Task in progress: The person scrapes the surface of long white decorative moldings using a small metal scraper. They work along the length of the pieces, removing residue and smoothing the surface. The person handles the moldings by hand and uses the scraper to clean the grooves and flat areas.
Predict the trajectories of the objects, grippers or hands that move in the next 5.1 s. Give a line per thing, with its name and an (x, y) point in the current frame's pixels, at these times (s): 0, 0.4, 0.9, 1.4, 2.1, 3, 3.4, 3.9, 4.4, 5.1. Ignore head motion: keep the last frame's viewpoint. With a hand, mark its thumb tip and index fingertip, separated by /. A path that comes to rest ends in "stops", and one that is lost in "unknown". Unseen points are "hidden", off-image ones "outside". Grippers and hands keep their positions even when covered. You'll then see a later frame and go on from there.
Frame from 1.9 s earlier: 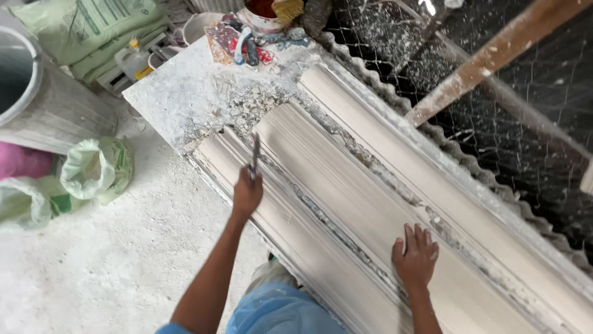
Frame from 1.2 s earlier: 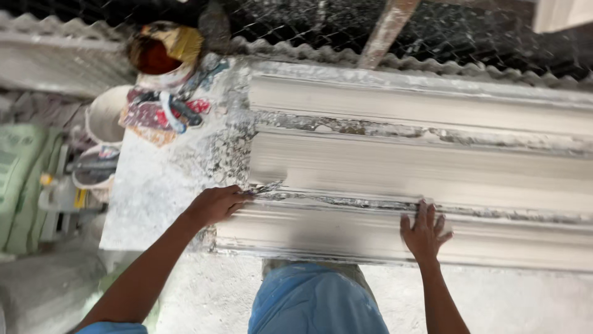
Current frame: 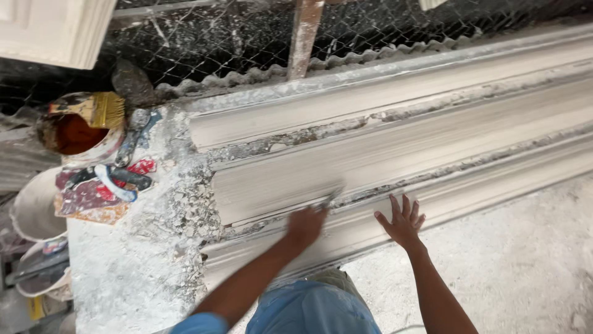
small metal scraper: (325, 203) (294, 211) (417, 172) (421, 169) (473, 161) (586, 124) (581, 129) (582, 132) outside outside
left hand: (317, 220)/(326, 208) (286, 227)/(292, 215) (418, 183)/(414, 183) (416, 183)/(415, 176) (474, 175)/(468, 166) (583, 134)/(582, 133) (579, 140)/(577, 135) (581, 143)/(580, 138) outside outside
right hand: (371, 212)/(390, 191) (376, 219)/(397, 197) (395, 219)/(409, 198) (442, 202)/(471, 186) (502, 175)/(522, 161) (571, 170)/(587, 153) outside outside outside outside

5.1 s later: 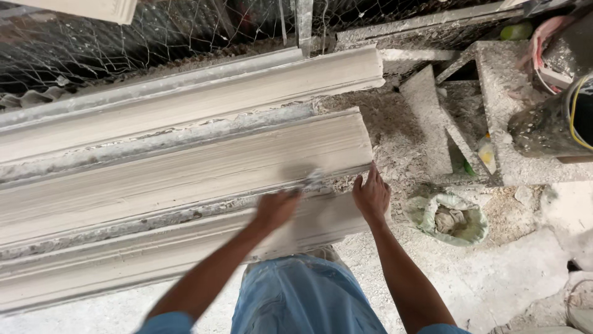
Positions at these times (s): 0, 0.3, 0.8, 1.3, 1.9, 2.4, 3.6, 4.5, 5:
small metal scraper: (302, 186) (294, 187) (338, 176) (340, 177) (266, 220) outside outside outside outside
left hand: (300, 198)/(303, 193) (295, 198)/(298, 194) (321, 195)/(327, 187) (338, 192)/(343, 186) (260, 244)/(264, 225) outside outside outside outside
right hand: (360, 175)/(375, 161) (361, 176)/(375, 159) (367, 180)/(374, 163) (367, 180)/(376, 160) (372, 167)/(389, 149) (144, 259)/(144, 252) outside outside outside

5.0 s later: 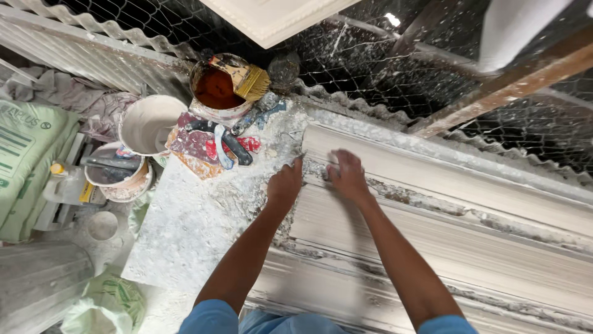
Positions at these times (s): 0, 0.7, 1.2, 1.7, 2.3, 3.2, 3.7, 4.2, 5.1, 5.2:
small metal scraper: (298, 161) (299, 164) (301, 166) (302, 161) (299, 160) (301, 156) (290, 168) (295, 157) (294, 121) (298, 118)
left hand: (294, 168)/(293, 158) (298, 176)/(294, 168) (297, 178)/(293, 170) (306, 173)/(299, 164) (294, 176)/(293, 162) (299, 172)/(296, 162) (286, 180)/(280, 163) (289, 174)/(289, 156) (291, 137)/(290, 125) (300, 136)/(293, 123)
right hand: (326, 164)/(333, 147) (302, 144)/(304, 140) (313, 129)/(308, 141) (320, 139)/(324, 139) (317, 145)/(314, 141) (315, 142)/(317, 140) (314, 149)/(319, 149) (318, 153)/(322, 156) (314, 146)/(317, 147) (317, 139)/(318, 136)

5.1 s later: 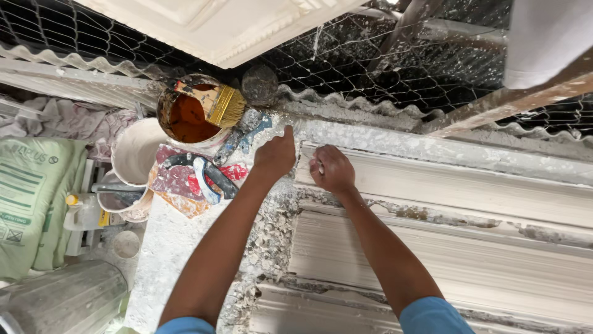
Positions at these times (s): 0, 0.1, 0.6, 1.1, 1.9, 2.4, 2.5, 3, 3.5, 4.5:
small metal scraper: (288, 130) (291, 126) (365, 163) (321, 156) (331, 160) (403, 165) (416, 161) (417, 164) (471, 162) outside
left hand: (287, 150)/(285, 135) (296, 147)/(287, 132) (342, 175)/(335, 152) (305, 165)/(303, 156) (333, 167)/(323, 159) (395, 169)/(390, 165) (412, 163)/(412, 154) (407, 169)/(407, 162) (463, 166)/(478, 159) outside/(592, 184)
right hand: (313, 157)/(317, 157) (314, 151)/(316, 145) (375, 175)/(370, 160) (333, 165)/(325, 155) (494, 226)/(503, 209) (511, 241)/(523, 223) (512, 241)/(524, 222) (492, 234)/(512, 216) (538, 242)/(554, 220) outside

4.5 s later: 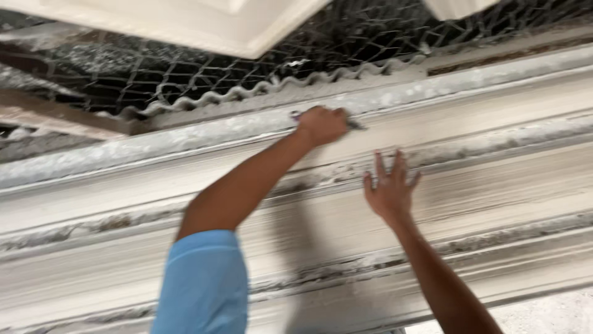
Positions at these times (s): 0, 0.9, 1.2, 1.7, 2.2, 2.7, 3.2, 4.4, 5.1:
small metal scraper: (338, 122) (435, 98) (360, 114) (569, 69) (545, 81) (555, 79) (563, 73) outside outside
left hand: (336, 125)/(333, 115) (429, 105)/(427, 92) (361, 124)/(357, 116) (562, 75)/(549, 75) (543, 84)/(531, 80) (557, 82)/(545, 77) (563, 79)/(553, 73) outside outside
right hand: (366, 173)/(379, 150) (508, 148)/(514, 126) (502, 149)/(508, 128) (490, 163)/(496, 139) outside outside outside outside outside

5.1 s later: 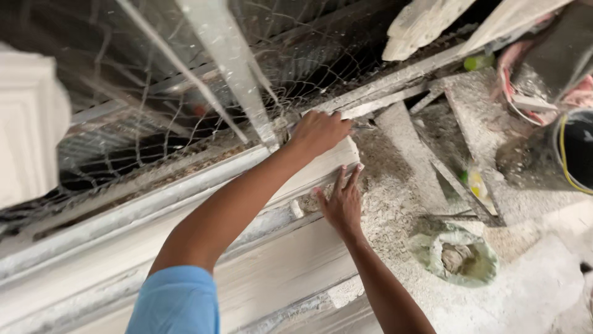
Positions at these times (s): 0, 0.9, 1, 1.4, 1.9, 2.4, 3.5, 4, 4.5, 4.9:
small metal scraper: (332, 125) outside outside outside outside outside outside outside outside outside
left hand: (345, 130)/(340, 126) outside outside outside outside outside outside outside outside outside
right hand: (315, 189)/(347, 165) (188, 317)/(196, 288) outside outside outside outside outside outside outside outside

